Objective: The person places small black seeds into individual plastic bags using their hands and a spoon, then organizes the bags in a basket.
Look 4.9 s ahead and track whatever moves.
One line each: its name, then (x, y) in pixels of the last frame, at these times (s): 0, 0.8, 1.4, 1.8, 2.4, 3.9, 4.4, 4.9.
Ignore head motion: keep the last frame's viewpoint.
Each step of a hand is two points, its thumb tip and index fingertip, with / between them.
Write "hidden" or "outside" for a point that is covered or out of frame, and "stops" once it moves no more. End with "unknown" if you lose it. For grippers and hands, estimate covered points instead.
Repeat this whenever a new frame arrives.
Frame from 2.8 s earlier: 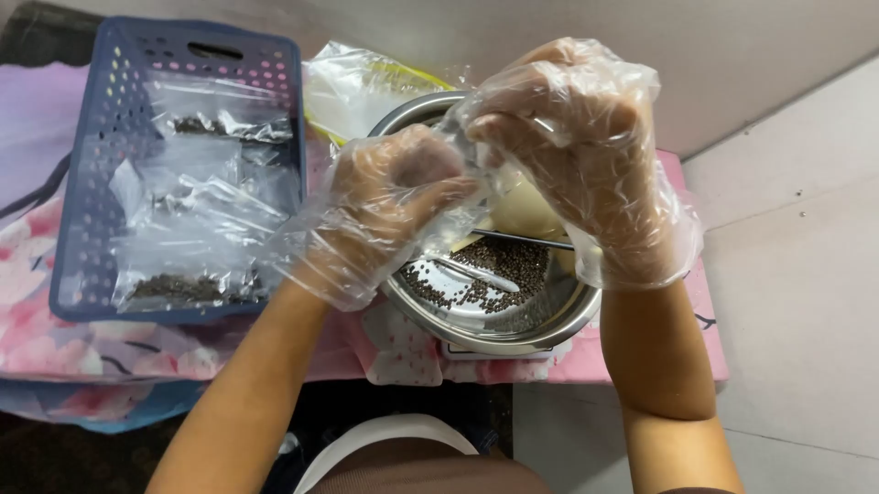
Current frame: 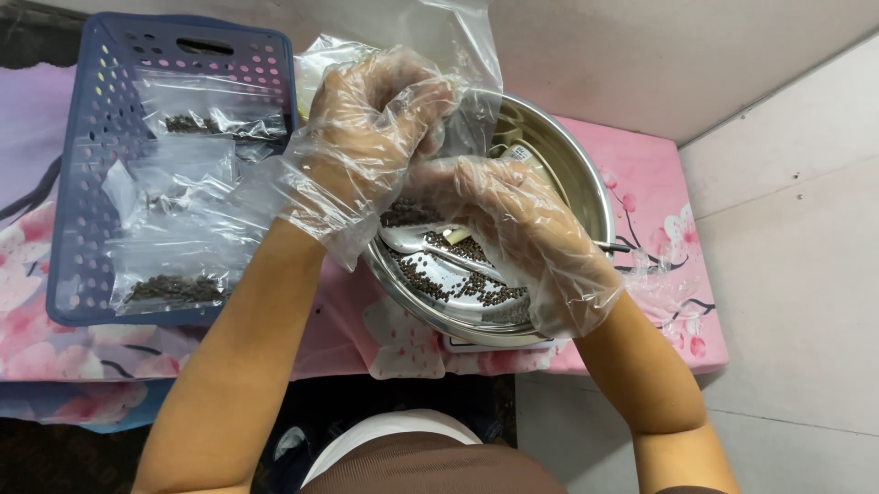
small clear zip bag with black seeds: (412, 199) (455, 163) (445, 179) (449, 172) (456, 171) (423, 242) (466, 141) (466, 114)
long clear plastic bag: (450, 75) (478, 70) (455, 142) (466, 141) (473, 133) (434, 169) (437, 215) (447, 186)
left hand: (451, 89)/(439, 115) (447, 130)/(432, 137) (436, 155)/(427, 159) (434, 154)/(424, 159) (434, 160)/(423, 156) (400, 111)/(425, 119) (410, 179)/(398, 175) (447, 201)/(444, 218)
right hand: (470, 183)/(402, 178) (517, 123)/(449, 122) (482, 149)/(445, 151) (492, 137)/(448, 139) (483, 150)/(445, 142) (458, 243)/(415, 225) (517, 142)/(446, 116) (516, 112)/(456, 95)

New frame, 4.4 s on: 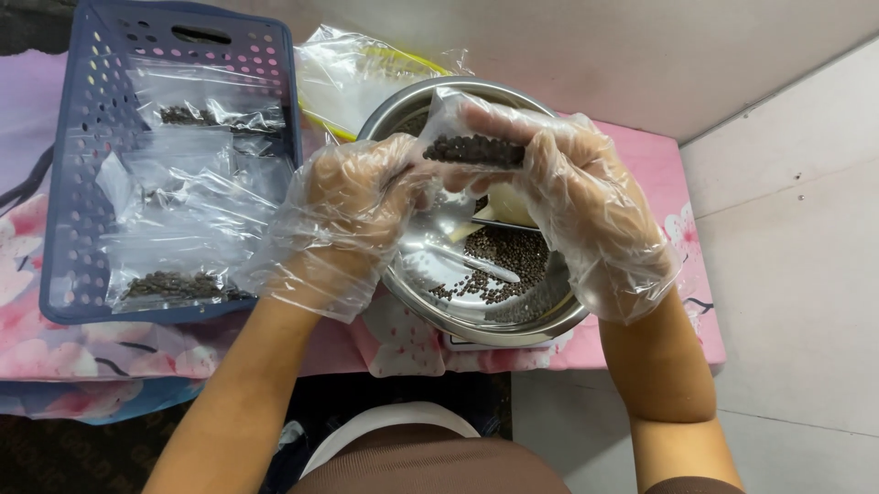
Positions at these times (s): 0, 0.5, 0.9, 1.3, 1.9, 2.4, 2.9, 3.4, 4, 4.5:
small clear zip bag with black seeds: (474, 137) (477, 110) (469, 102) (469, 120) (468, 113) (475, 123) (468, 137) (469, 143) (450, 142) (465, 120)
long clear plastic bag: (442, 213) (454, 183) (451, 181) (449, 191) (446, 188) (452, 193) (454, 194) (454, 197) (441, 201) (446, 184)
left hand: (414, 175)/(401, 171) (453, 199)/(450, 215) (463, 163)/(452, 134) (452, 116)/(449, 128) (441, 114)/(438, 124) (446, 115)/(441, 115) (450, 107)/(445, 122) (456, 101)/(444, 117) (426, 94)/(424, 109) (417, 114)/(407, 119)
right hand: (531, 141)/(455, 112) (530, 109)/(466, 90) (517, 110)/(464, 75) (491, 122)/(442, 92) (507, 108)/(500, 112) (518, 102)/(478, 98) (492, 114)/(502, 137) (493, 114)/(476, 133) (461, 127)/(435, 136) (473, 107)/(457, 113)

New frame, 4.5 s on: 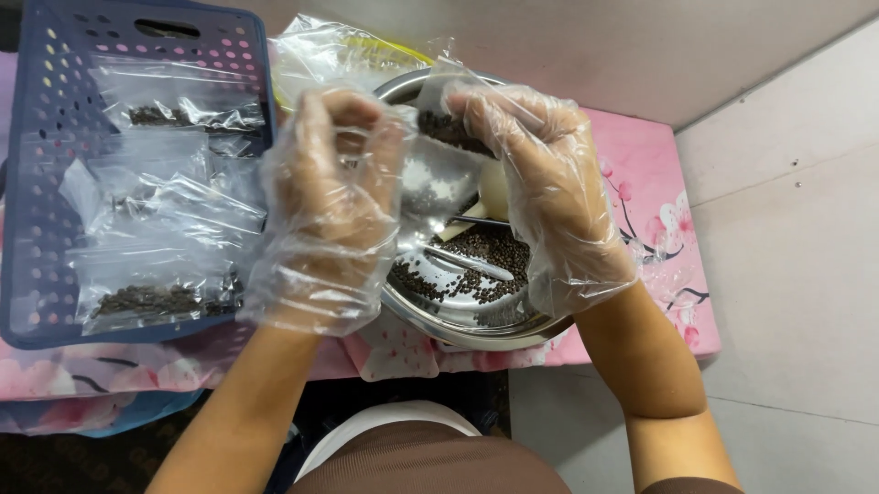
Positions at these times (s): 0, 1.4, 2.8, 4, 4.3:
small clear zip bag with black seeds: (450, 117) (417, 196) (439, 175) (427, 181) (418, 167)
long clear plastic bag: (433, 185) (436, 107) (400, 75) (425, 71) (450, 41)
left hand: (398, 112)/(388, 117) (418, 124)/(431, 78) (433, 165)/(413, 74) (415, 138)/(330, 16) (426, 166)/(408, 83)
right hand: (459, 103)/(443, 108) (436, 181)/(405, 194) (463, 133)/(468, 136) (439, 157)/(428, 168) (450, 158)/(435, 155)

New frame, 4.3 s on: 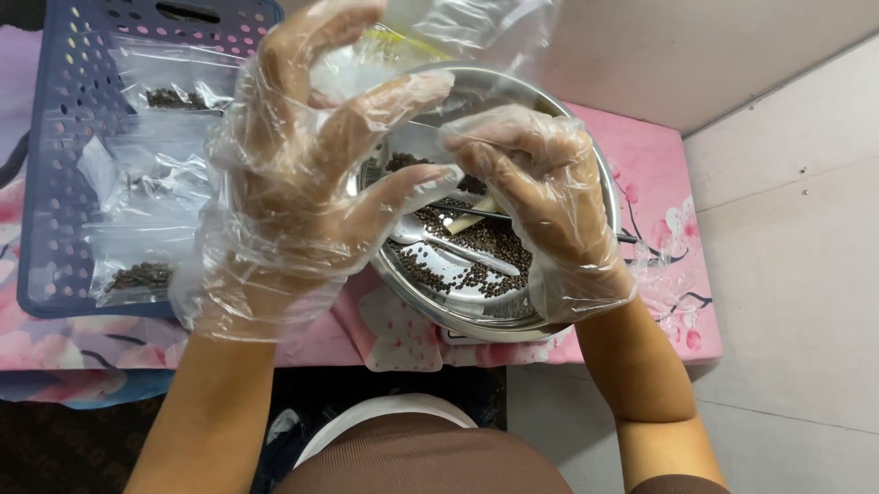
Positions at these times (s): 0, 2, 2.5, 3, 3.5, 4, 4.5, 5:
small clear zip bag with black seeds: (433, 158) (462, 163) (456, 161) (444, 161) (442, 165) (421, 162) (415, 166) (402, 166)
left hand: (444, 153)/(430, 71) (391, 184)/(374, 162) (315, 148)/(383, 125) (446, 161)/(438, 139) (438, 146)/(428, 139) (391, 124)/(398, 149) (388, 125)/(398, 147) (367, 127)/(377, 149)
right hand: (465, 149)/(449, 147) (505, 122)/(465, 125) (498, 119)/(468, 134) (475, 126)/(460, 137) (463, 124)/(455, 146) (457, 156)/(454, 167) (450, 151)/(438, 118) (418, 154)/(432, 151)

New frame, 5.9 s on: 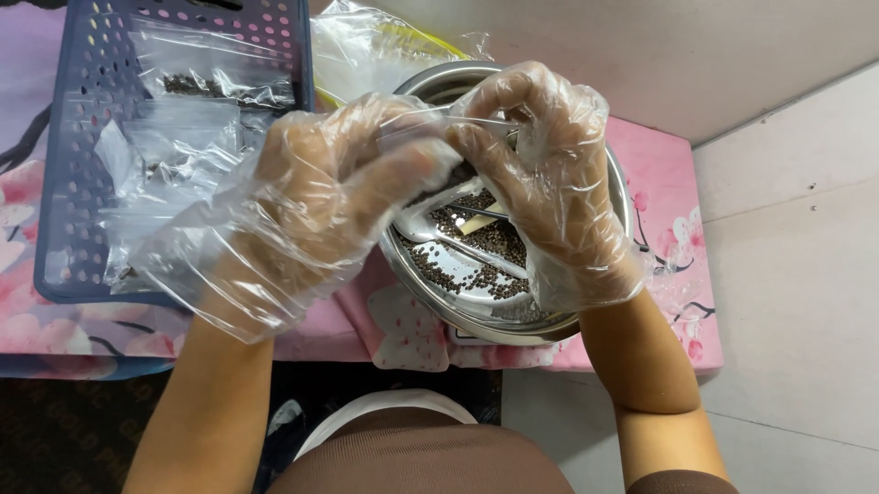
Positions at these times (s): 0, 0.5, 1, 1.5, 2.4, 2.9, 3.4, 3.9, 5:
small clear zip bag with black seeds: (437, 162) (417, 162) (271, 151) (201, 80) (230, 67) (244, 77) (242, 74) (244, 71) hidden
left hand: (400, 153)/(433, 137) (397, 110)/(393, 136) (272, 78)/(242, 75) (222, 81)/(206, 65) (194, 70)/(196, 56) (189, 48)/(197, 59) (218, 49)/(211, 63) (237, 66)/(223, 44) (340, 71)/(334, 59)
right hand: (448, 127)/(470, 128) (425, 152)/(426, 131) (305, 139)/(312, 116) (220, 82)/(236, 78) (267, 60)/(267, 62) (291, 59)/(289, 71) (279, 60)/(285, 62) (267, 64)/(267, 55) (335, 67)/(364, 71)

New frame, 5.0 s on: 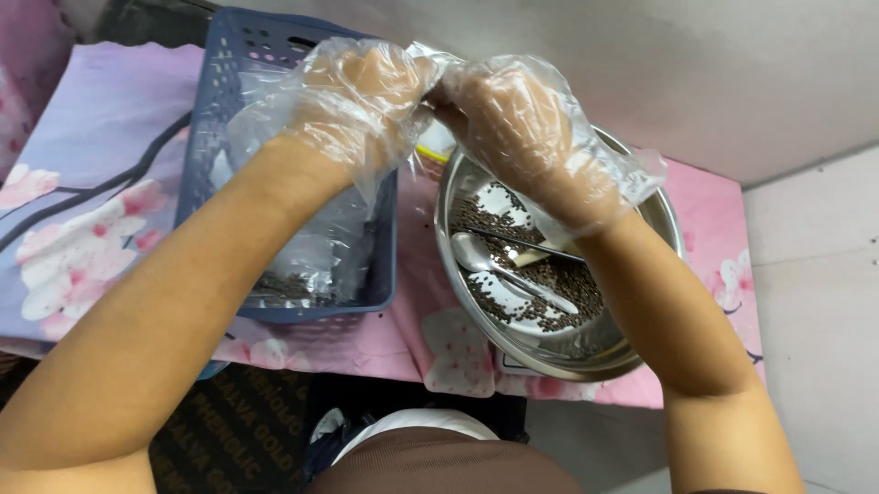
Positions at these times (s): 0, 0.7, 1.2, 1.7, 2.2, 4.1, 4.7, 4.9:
empty clear zip bag: hidden hidden hidden hidden hidden (436, 127) (560, 123) (595, 138)
left hand: (419, 107)/(413, 94) (490, 230)/(496, 201) (489, 231)/(484, 219) (476, 121)/(462, 125) (410, 144)/(420, 129) (411, 154)/(395, 146) (523, 122)/(507, 131) (548, 141)/(535, 163)
right hand: (419, 104)/(443, 108) (497, 261)/(516, 235) (509, 245)/(522, 240) (514, 181)/(522, 181) (502, 132)/(497, 141) (532, 157)/(490, 151) (560, 152)/(558, 115) (624, 139)/(614, 159)

